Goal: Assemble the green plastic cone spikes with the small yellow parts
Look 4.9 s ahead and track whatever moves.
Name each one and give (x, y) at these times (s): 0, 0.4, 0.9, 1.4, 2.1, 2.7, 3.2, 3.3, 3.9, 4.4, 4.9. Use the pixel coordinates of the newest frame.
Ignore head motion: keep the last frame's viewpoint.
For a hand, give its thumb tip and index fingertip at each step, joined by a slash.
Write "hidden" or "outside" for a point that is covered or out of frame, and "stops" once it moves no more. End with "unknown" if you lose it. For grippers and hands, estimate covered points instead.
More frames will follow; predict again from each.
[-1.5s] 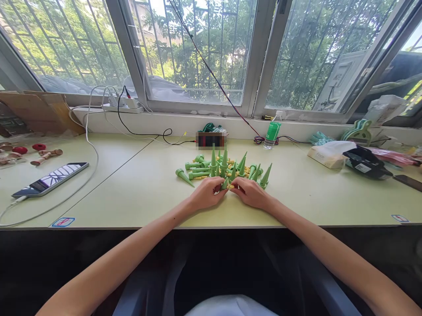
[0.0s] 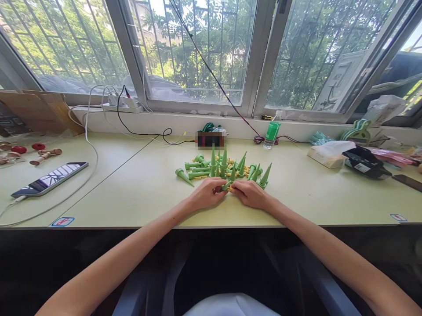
green plastic cone spike: (227, 185) (225, 182) (225, 181) (224, 181) (225, 182) (223, 180) (222, 177) (222, 176) (222, 175) (222, 175) (222, 178)
left hand: (226, 191)/(225, 193) (226, 191)/(221, 192) (225, 189)/(222, 192) (225, 190)/(220, 193) (226, 190)/(219, 193) (226, 188)/(217, 191) (224, 184)/(216, 188) (224, 184)/(216, 188) (224, 184)/(216, 187) (225, 181)/(216, 187) (185, 166)/(181, 163)
right hand: (232, 190)/(234, 194) (231, 189)/(234, 193) (232, 189)/(230, 188) (232, 189)/(231, 190) (232, 188)/(231, 190) (232, 186)/(228, 181) (234, 185)/(229, 179) (234, 184)/(229, 178) (235, 183)/(231, 176) (234, 185)/(229, 181) (234, 187)/(230, 187)

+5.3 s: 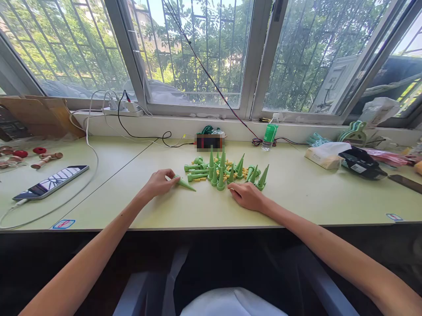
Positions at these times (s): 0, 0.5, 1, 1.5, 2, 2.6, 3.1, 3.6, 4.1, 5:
green plastic cone spike: (185, 185) (187, 178) (184, 179) (183, 188) (184, 199) (220, 191) (226, 194) (229, 195) (227, 197) (223, 196)
left hand: (182, 178)/(175, 181) (187, 168)/(183, 171) (184, 166)/(181, 172) (186, 169)/(187, 178) (201, 181)/(194, 188) (222, 172)/(220, 182) (224, 181)/(222, 190) (224, 185)/(222, 190) (224, 185)/(215, 196) (222, 183)/(218, 190)
right hand: (232, 190)/(229, 191) (214, 191)/(209, 194) (203, 184)/(200, 189) (199, 184)/(199, 189) (210, 194)/(211, 198) (230, 190)/(229, 192) (230, 185)/(230, 187) stops

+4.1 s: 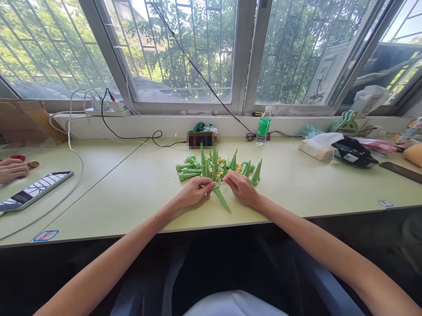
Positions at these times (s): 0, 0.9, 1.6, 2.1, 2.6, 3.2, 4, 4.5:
left hand: (217, 183)/(209, 195) (215, 181)/(212, 189) (216, 182)/(215, 187) (218, 183)/(218, 188) (217, 181)/(216, 189) (216, 178)/(214, 189) stops

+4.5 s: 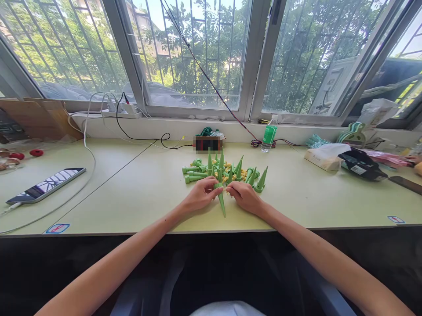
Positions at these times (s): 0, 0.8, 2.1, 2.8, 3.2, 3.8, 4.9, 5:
left hand: (224, 188)/(218, 196) (225, 190)/(223, 193) (224, 187)/(216, 193) (224, 186)/(215, 192) (225, 188)/(216, 193) (220, 180)/(217, 189) (226, 189)/(216, 196) (226, 188)/(216, 195)
right hand: (227, 188)/(228, 194) (227, 188)/(231, 197) (227, 188)/(227, 186) (227, 190)/(226, 190) (228, 189)/(228, 194) (226, 190)/(225, 184) (228, 190)/(233, 199) (228, 190)/(234, 198)

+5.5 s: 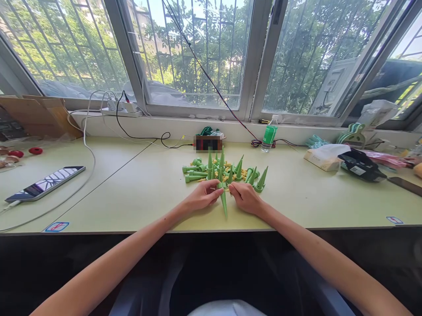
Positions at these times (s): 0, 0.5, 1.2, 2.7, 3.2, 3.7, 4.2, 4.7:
right hand: (230, 187)/(234, 197) (230, 185)/(231, 191) (229, 187)/(225, 185) (227, 189)/(225, 187) (227, 191)/(224, 187) (228, 191)/(230, 196) (229, 187)/(234, 196) (229, 187)/(234, 197)

